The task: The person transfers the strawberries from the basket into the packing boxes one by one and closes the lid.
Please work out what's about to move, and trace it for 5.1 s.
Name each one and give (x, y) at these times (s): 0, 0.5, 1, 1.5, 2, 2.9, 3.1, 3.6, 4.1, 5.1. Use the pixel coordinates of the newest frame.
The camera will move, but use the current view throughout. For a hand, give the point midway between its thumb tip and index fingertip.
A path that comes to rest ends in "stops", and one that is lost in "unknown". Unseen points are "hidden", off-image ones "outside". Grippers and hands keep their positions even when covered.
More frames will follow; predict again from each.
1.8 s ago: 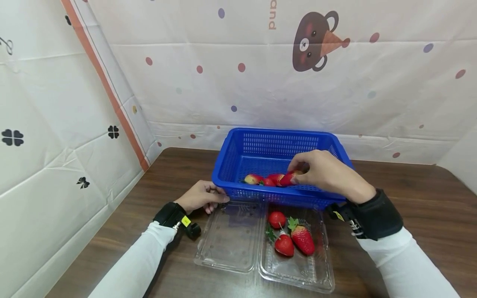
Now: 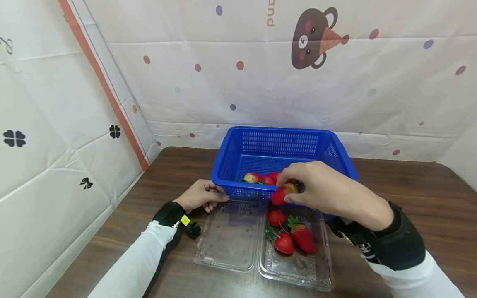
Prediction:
large red strawberry with yellow top: (282, 195) (275, 203) (273, 202) (276, 212) (276, 220) (276, 229) (276, 231) (278, 234) (277, 239) (279, 240)
small red strawberry with green leaves: (284, 243) (284, 243) (284, 243) (284, 243) (284, 243) (287, 245) (289, 247) (292, 250) (306, 264) (304, 270)
right hand: (284, 198) (275, 207) (275, 209) (278, 216) (277, 226) (277, 234) (277, 235) (279, 236) (281, 242) (285, 233)

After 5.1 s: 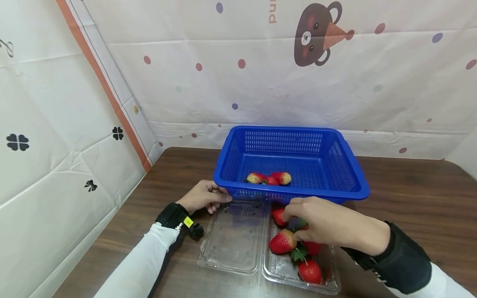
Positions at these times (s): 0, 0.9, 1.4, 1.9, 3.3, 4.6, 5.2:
right hand: (289, 235) (283, 208) (287, 181) (296, 174) (282, 175) (279, 175) (276, 173)

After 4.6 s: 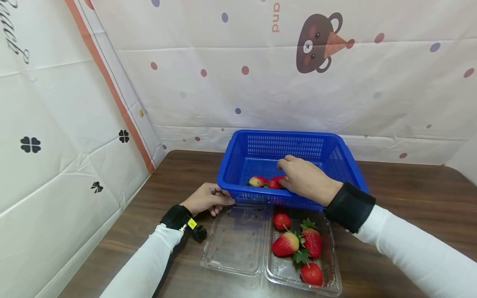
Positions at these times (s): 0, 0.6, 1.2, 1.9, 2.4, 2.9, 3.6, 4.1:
right hand: (280, 179) (278, 176) (278, 165) (282, 168) (279, 171) (279, 178) (281, 186) (282, 187)

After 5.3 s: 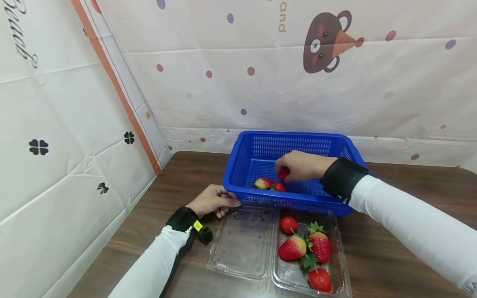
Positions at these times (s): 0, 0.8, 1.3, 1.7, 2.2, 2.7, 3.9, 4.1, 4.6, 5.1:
large red strawberry with yellow top: (284, 173) (287, 167) (293, 172) (297, 175) (301, 178) (302, 179) (295, 208) (294, 221) (288, 244) (286, 251)
right hand: (283, 180) (283, 174) (289, 177) (295, 179) (298, 182) (297, 184) (289, 217) (288, 229) (282, 252) (284, 263)

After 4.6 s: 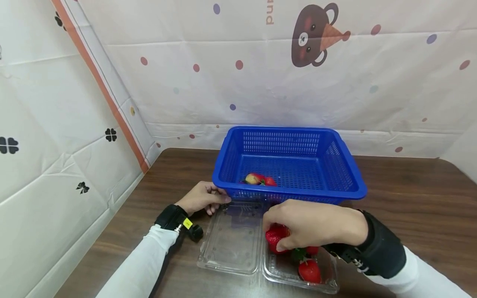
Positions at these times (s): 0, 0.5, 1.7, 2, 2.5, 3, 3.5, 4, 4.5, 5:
large red strawberry with yellow top: (277, 238) (276, 245) (272, 260) (272, 261) (275, 268) (275, 268) (275, 268) (279, 266) stops
right hand: (272, 247) (274, 257) (277, 270) (277, 271) (274, 269) (274, 270) (274, 267) (268, 256) (269, 220) (269, 198)

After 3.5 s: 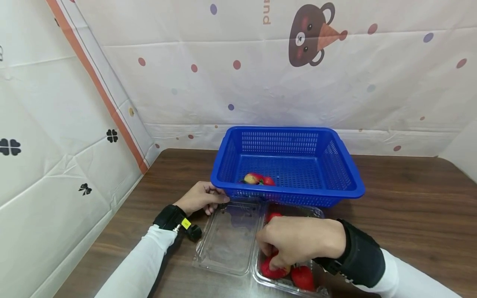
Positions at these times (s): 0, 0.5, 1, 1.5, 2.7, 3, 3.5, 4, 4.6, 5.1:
right hand: (272, 267) (266, 256) (266, 220) (267, 197) (267, 179) (268, 179) (270, 181) (269, 184) (268, 187) (261, 184)

